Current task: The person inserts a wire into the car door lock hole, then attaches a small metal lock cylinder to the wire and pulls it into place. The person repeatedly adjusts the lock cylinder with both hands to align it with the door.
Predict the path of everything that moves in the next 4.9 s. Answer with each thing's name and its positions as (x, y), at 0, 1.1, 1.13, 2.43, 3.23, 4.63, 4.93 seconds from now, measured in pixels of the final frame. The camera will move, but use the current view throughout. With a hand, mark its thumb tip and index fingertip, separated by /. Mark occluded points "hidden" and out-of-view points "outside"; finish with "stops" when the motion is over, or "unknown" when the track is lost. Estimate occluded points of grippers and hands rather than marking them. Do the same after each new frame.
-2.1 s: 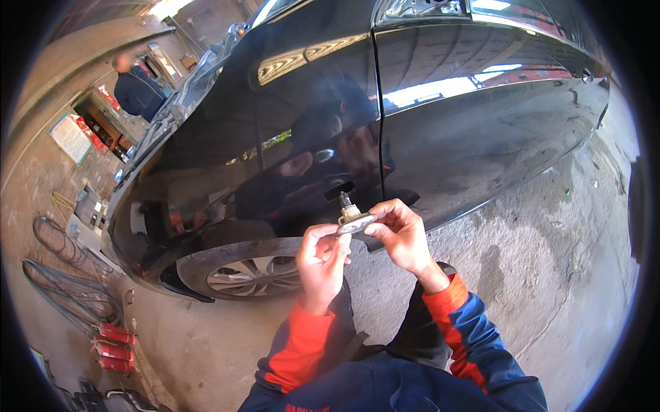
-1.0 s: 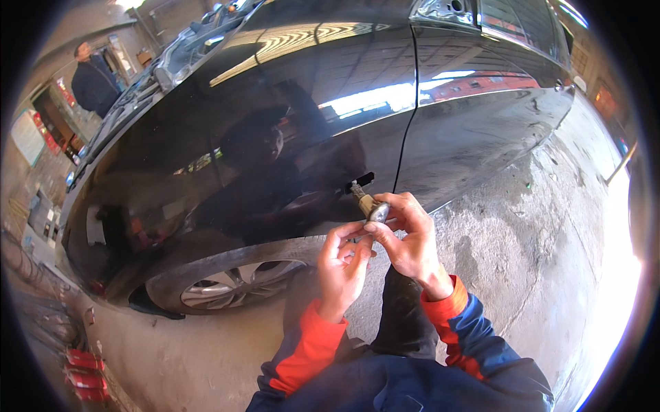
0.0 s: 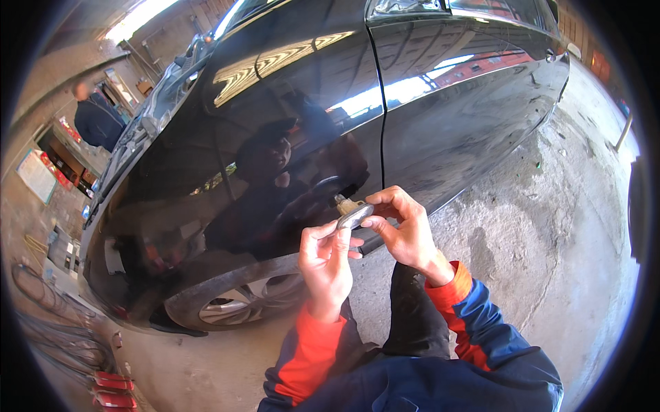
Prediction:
small oval silver side marker lamp with beige socket: (353, 213) (349, 222) (348, 222) (339, 220) (342, 216) (339, 212) (338, 209)
left hand: (345, 230)/(337, 224) (341, 242)/(329, 238) (340, 241)/(328, 236) (332, 234)/(318, 221) (335, 230)/(327, 222) (325, 221)/(317, 205) (338, 227)/(326, 209)
right hand: (365, 221)/(368, 202) (367, 226)/(359, 214) (367, 226)/(359, 215) (356, 222)/(352, 216) (356, 218)/(354, 211) (353, 222)/(350, 207) (343, 223)/(344, 217)

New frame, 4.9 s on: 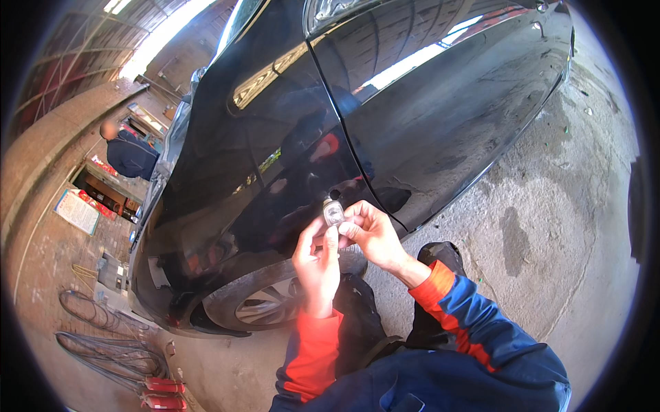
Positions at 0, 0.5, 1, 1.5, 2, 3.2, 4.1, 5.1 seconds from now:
right hand: (341, 225)/(341, 219) (342, 227)/(344, 211) (348, 212)/(347, 201) (351, 209)/(346, 200) (345, 207)/(341, 200) (351, 203)/(347, 192) (359, 203)/(356, 203) (352, 203)/(360, 202)

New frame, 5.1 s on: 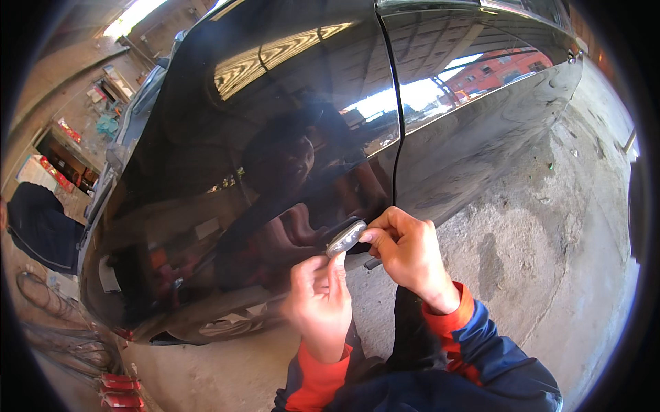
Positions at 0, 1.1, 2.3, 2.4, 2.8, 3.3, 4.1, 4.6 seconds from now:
small oval silver side marker lamp with beige socket: (345, 238) (349, 232) (339, 230) (341, 228) (348, 241) (330, 265) stops
left hand: (338, 257)/(325, 256) (344, 243)/(378, 255) (333, 241)/(337, 223) (334, 240)/(338, 224) (338, 247)/(345, 235) (335, 280)/(337, 276) (332, 284)/(341, 280) (336, 284)/(343, 281)
right hand: (365, 232)/(374, 233) (376, 226)/(380, 230) (358, 310)/(363, 308) (357, 311)/(362, 309) (356, 312)/(361, 310) (362, 294)/(360, 258) (347, 286)/(351, 278) (350, 283)/(353, 275)

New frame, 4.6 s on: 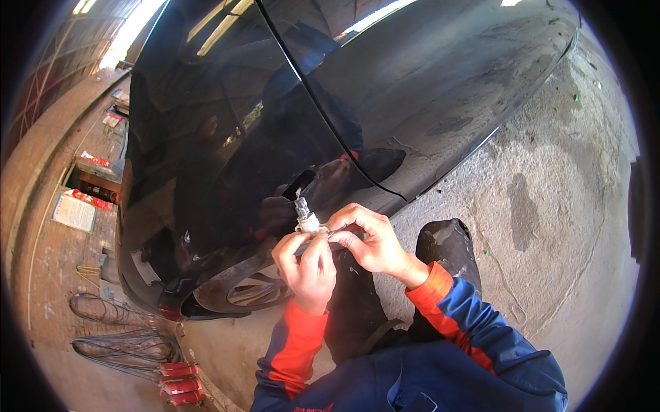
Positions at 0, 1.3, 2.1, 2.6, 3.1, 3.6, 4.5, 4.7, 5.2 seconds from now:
small oval silver side marker lamp with beige socket: (309, 224) (328, 219) (342, 217) (343, 215) (336, 211) (331, 213) (334, 203) (334, 202) (339, 201)
left hand: (321, 239)/(320, 235) (325, 241)/(318, 224) (331, 236)/(325, 231) (334, 237)/(334, 232) (327, 233)/(325, 226) (321, 230)/(321, 230) (329, 217)/(333, 217) (325, 213)/(331, 214) (313, 209)/(315, 210)
right hand: (334, 236)/(334, 228) (352, 226)/(340, 221) (363, 220)/(355, 213) (365, 218)/(354, 212) (358, 218)/(352, 209) (351, 219)/(344, 215) (346, 220)/(334, 198) (346, 219)/(336, 195) (343, 217)/(338, 190)

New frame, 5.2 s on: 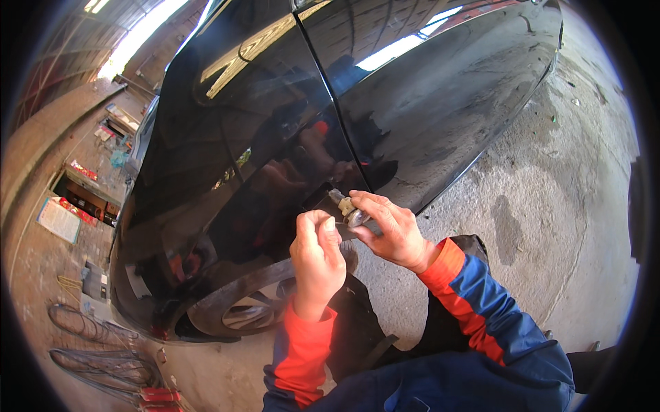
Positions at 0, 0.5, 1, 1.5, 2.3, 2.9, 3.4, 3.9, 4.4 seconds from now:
small oval silver side marker lamp with beige socket: (352, 212) (352, 214) (355, 214) (349, 220) (332, 229) (327, 229) (321, 229) (326, 232) (329, 233)
left hand: (330, 218)/(330, 220) (331, 236)/(334, 240) (363, 247)/(361, 245) (389, 264)/(386, 247) (311, 246)/(324, 242) (306, 224)/(332, 219) (296, 222)/(322, 239) (304, 224)/(327, 243) (306, 226)/(333, 237)
right hand: (353, 229)/(353, 201) (353, 229)/(352, 201) (355, 228)/(356, 202) (351, 235)/(349, 207) (344, 239)/(337, 218) (340, 232)/(336, 225) (337, 220)/(341, 221) (340, 221)/(343, 223) (343, 217)/(348, 224)

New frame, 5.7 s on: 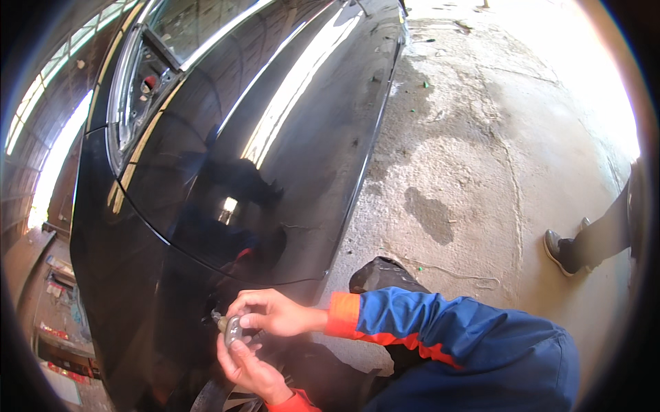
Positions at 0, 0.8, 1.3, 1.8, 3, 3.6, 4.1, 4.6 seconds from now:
small oval silver side marker lamp with beige socket: (231, 330) (230, 326) (227, 319) (225, 316) (223, 325) (225, 319) (225, 326) (226, 329)
left hand: (235, 342)/(223, 329) (229, 341)/(225, 331) (225, 338)/(222, 323) (222, 337)/(218, 319) (219, 341)/(216, 334) (221, 344)/(217, 337) (223, 347)/(221, 344) (226, 348)/(222, 346)
right hand: (240, 321)/(229, 318) (239, 322)/(229, 319) (228, 309)/(219, 313) (225, 306)/(219, 310) (223, 312)/(217, 317) (230, 328)/(219, 321) stops

